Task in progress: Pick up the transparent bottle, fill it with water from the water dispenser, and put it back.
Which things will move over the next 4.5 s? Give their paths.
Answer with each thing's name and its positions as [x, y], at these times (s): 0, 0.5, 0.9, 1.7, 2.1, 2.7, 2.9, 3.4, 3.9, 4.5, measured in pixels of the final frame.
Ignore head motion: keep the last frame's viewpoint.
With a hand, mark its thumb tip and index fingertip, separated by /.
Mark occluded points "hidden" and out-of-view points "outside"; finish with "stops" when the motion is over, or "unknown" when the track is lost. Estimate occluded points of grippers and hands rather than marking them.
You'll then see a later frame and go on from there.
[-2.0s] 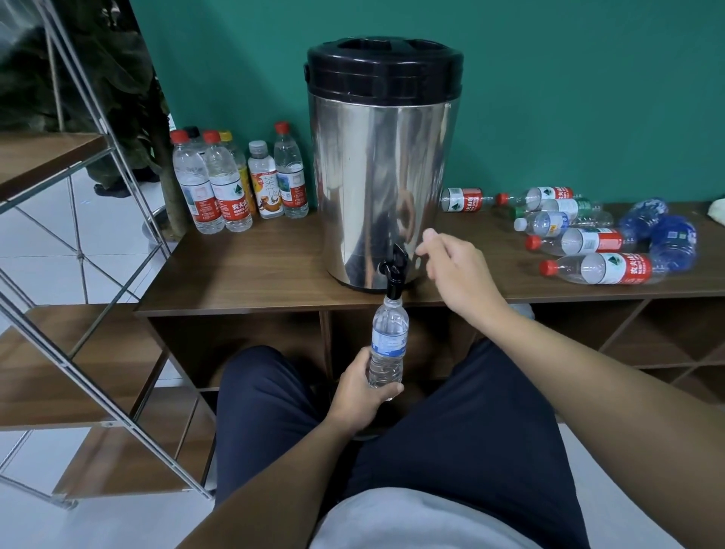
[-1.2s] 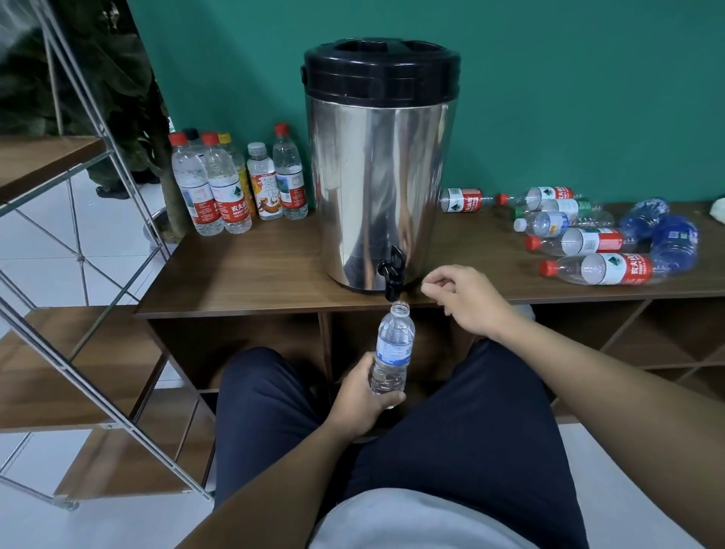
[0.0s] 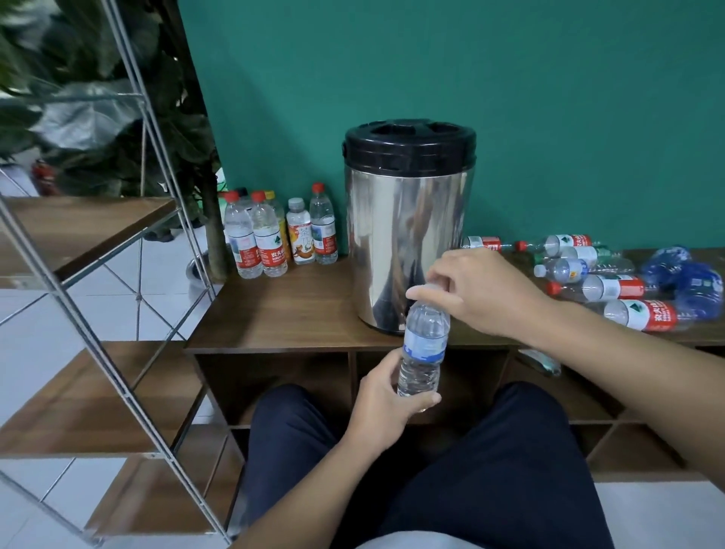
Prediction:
clear bottle with blue label: [424, 349] [365, 314] [307, 279] [269, 271] stops
white bottle cap: [407, 299] [360, 251] [317, 240] [256, 223] stops
clear bottle with red and white label: [483, 243] [483, 243] [483, 243] [483, 243] [483, 243] [483, 243] [483, 243] [486, 239] [478, 243] [512, 277]
red bottle cap: hidden hidden hidden hidden hidden hidden [458, 228] [441, 242] [437, 228] [507, 222]
left hand: [437, 396]/[422, 354] [376, 359]/[368, 324] [322, 320]/[308, 288] [292, 307]/[267, 276] [288, 296]/[289, 298] [500, 241]/[509, 232] [506, 244]/[498, 231] [483, 255]/[457, 249] [473, 242]/[453, 250] [529, 270]/[504, 258]
right hand: [408, 288]/[442, 296] [355, 251]/[362, 259] [283, 218]/[324, 234] [255, 230]/[274, 236] [277, 245]/[287, 253] [514, 223]/[507, 218] [521, 230]/[517, 222] [491, 245]/[489, 228] [485, 256]/[483, 238] [508, 244]/[513, 230]

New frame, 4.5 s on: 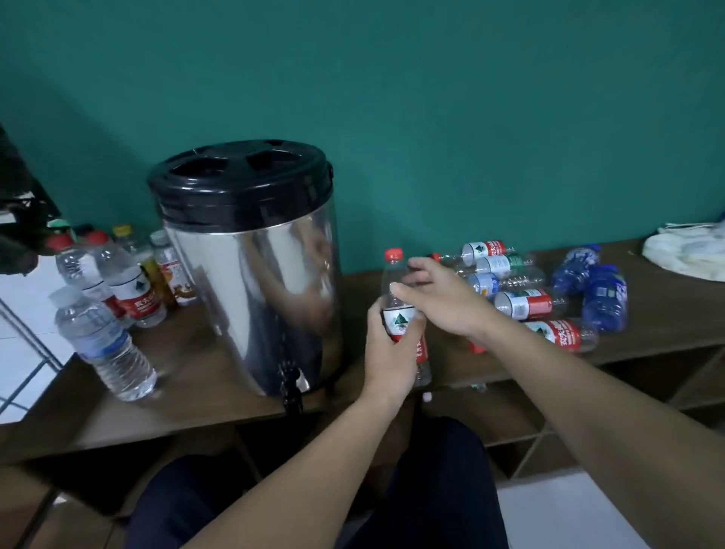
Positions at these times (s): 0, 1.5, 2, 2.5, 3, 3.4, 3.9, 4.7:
clear bottle with red and white label: [402, 320] [337, 449] [331, 465] [312, 470] [306, 464] [309, 461] [300, 471] [306, 466]
red bottle cap: [393, 255] [348, 381] [359, 371] [357, 392] stops
black dispenser tap lever: [289, 375] [289, 375] [289, 375] [289, 375] [290, 372] [323, 370] stops
left hand: [419, 312]/[396, 295] [356, 486]/[347, 460] [347, 499]/[334, 467] [328, 503]/[312, 469] [321, 506]/[300, 465] [323, 521]/[308, 478] stops
right hand: [391, 285]/[404, 261] [346, 382]/[353, 389] [357, 379]/[361, 374] [340, 366]/[340, 376] [284, 365]/[283, 393] [325, 372]/[310, 385] [299, 468]/[301, 452] [299, 511]/[308, 473]

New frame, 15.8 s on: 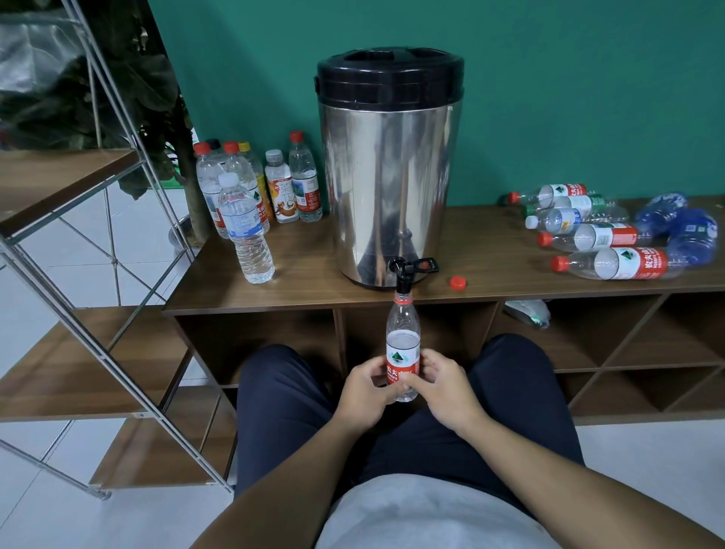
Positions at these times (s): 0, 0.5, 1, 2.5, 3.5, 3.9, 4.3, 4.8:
left hand: [409, 384]/[405, 362] [408, 383]/[404, 361] [409, 383]/[405, 361] [408, 384]/[403, 360] [418, 384]/[401, 353] [417, 384]/[399, 351] [415, 382]/[397, 349] [408, 380]/[392, 351]
right hand: [402, 379]/[406, 356] [403, 380]/[406, 354] [403, 380]/[406, 355] [400, 380]/[404, 359] [436, 283]/[424, 289] [416, 254]/[407, 262] [413, 260]/[406, 268] [412, 260]/[407, 267]

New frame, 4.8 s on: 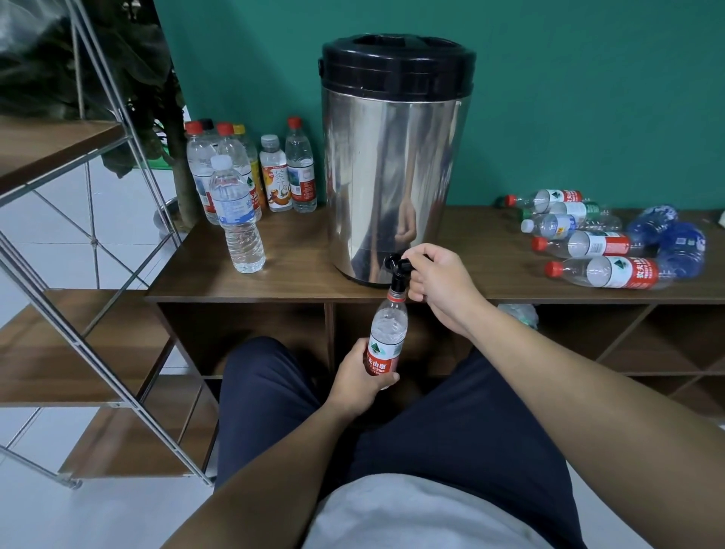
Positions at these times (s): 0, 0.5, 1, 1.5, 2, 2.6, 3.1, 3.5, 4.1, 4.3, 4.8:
clear bottle with red and white label: [386, 341] [384, 341] [382, 342] [383, 342] [384, 342] [386, 343] [388, 344] [388, 346] [392, 350] [394, 351] [401, 356]
red bottle cap: hidden hidden hidden hidden hidden hidden hidden hidden [431, 285] [414, 296] [420, 306]
left hand: [397, 379]/[383, 349] [394, 377]/[380, 348] [394, 377]/[379, 347] [394, 378]/[379, 347] [395, 378]/[381, 348] [400, 381]/[385, 352] [403, 382]/[388, 351] [400, 386]/[387, 356] [402, 393]/[389, 361] [404, 393]/[390, 361] [409, 397]/[397, 361]
right hand: [409, 258]/[403, 265] [409, 259]/[401, 265] [409, 259]/[402, 266] [410, 259]/[402, 265] [411, 257]/[403, 266] [412, 252]/[405, 267] [407, 245]/[403, 258] [441, 259]/[444, 266] [431, 289]/[433, 291] [415, 301]/[411, 296] [420, 312]/[416, 310]

